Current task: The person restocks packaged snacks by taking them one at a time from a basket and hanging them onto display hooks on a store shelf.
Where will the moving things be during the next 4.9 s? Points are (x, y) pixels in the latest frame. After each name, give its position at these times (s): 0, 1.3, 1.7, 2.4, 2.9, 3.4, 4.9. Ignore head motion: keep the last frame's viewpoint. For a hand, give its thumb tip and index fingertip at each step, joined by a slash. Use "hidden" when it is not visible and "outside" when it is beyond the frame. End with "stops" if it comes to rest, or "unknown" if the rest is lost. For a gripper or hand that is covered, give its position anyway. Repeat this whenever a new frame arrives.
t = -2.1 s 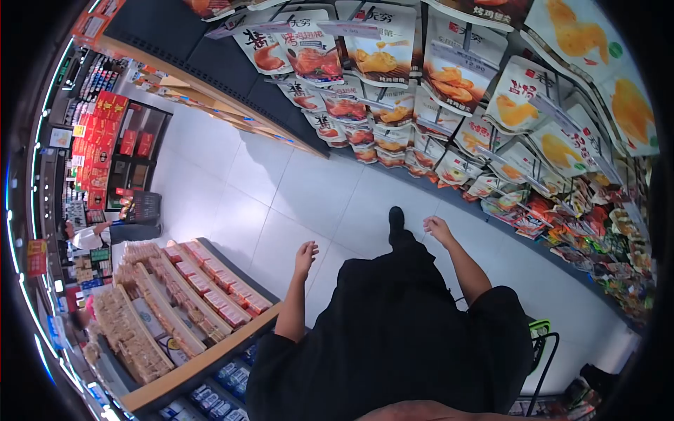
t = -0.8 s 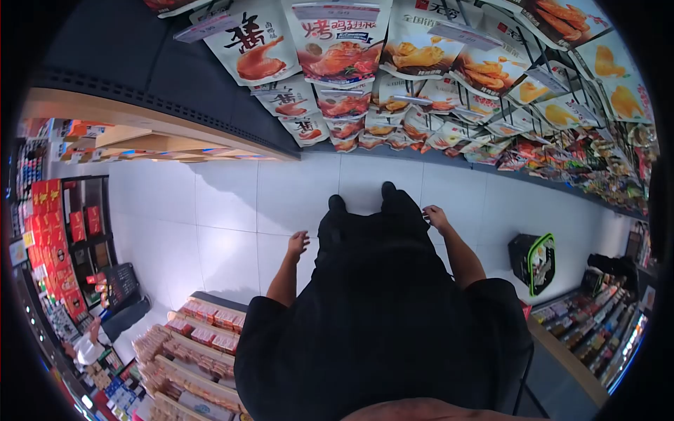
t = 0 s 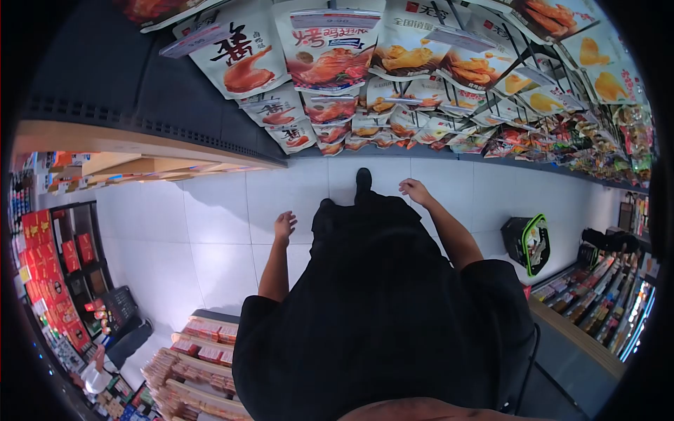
left hand: (288, 213)/(292, 212) (293, 226)/(296, 225) (292, 224)/(294, 223) (293, 236)/(296, 235) (299, 250)/(302, 248) (355, 260)/(354, 258) (463, 190)/(459, 191)
right hand: (402, 186)/(400, 187) (393, 203)/(391, 202) (391, 206)/(388, 203) (394, 224)/(398, 216) (406, 245)/(414, 237) (445, 266)/(448, 263) (507, 247)/(503, 248)

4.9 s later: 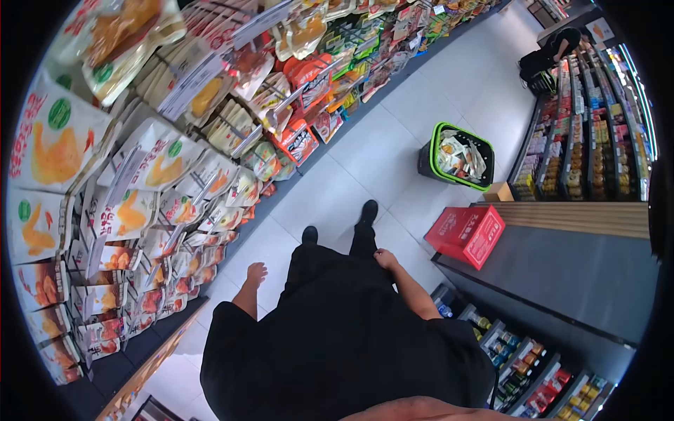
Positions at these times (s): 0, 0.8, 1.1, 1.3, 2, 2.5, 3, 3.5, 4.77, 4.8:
left hand: (265, 262)/(265, 263) (358, 178)/(357, 179) (345, 188)/(344, 191) (360, 163)/(358, 167) (365, 121)/(364, 125) (406, 99)/(404, 101) (412, 146)/(411, 148) (397, 122)/(395, 123) (387, 167)/(387, 166) (386, 166)/(386, 165)
right hand: (375, 253)/(376, 253) (435, 204)/(432, 206) (439, 205)/(436, 205) (445, 193)/(442, 195) (454, 110)/(451, 114) (453, 92)/(451, 95) (434, 84)/(433, 88) (442, 84)/(440, 87) (417, 87)/(418, 90) (417, 87)/(417, 90)

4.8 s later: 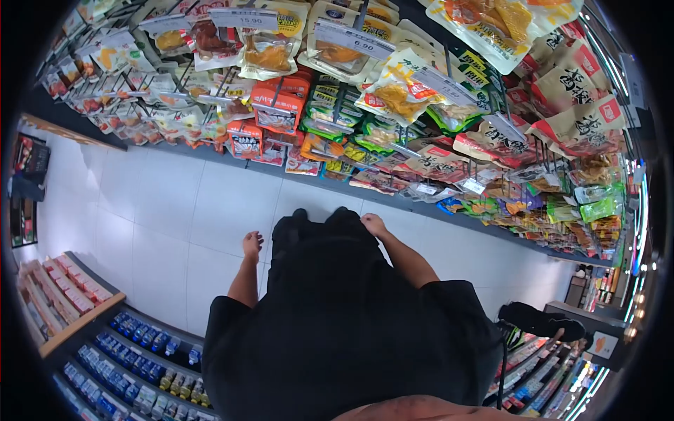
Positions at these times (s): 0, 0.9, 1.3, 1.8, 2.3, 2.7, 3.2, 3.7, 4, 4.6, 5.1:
white snack packet with orange food picture: (358, 297) (358, 297) (358, 297) (358, 297) (358, 297) (358, 297) (358, 297) (358, 297) (358, 297) (366, 314) (367, 332)
left hand: (255, 231)/(258, 231) (246, 220)/(248, 218) (249, 233)/(252, 233) (255, 218)/(256, 219) (322, 196)/(320, 194) (296, 237)/(294, 236) (262, 251)/(261, 248) (251, 295)/(252, 292) (220, 327)/(219, 324) (233, 348)/(230, 345) (259, 333)/(259, 328)
right hand: (362, 218)/(362, 221) (350, 210)/(349, 211) (356, 215)/(355, 217) (375, 258)/(372, 258) (328, 320)/(321, 319) (367, 306)/(363, 303) (330, 326)/(325, 326) (337, 345)/(334, 345) (345, 340)/(342, 338) (357, 318)/(355, 316) (360, 329)/(359, 328)

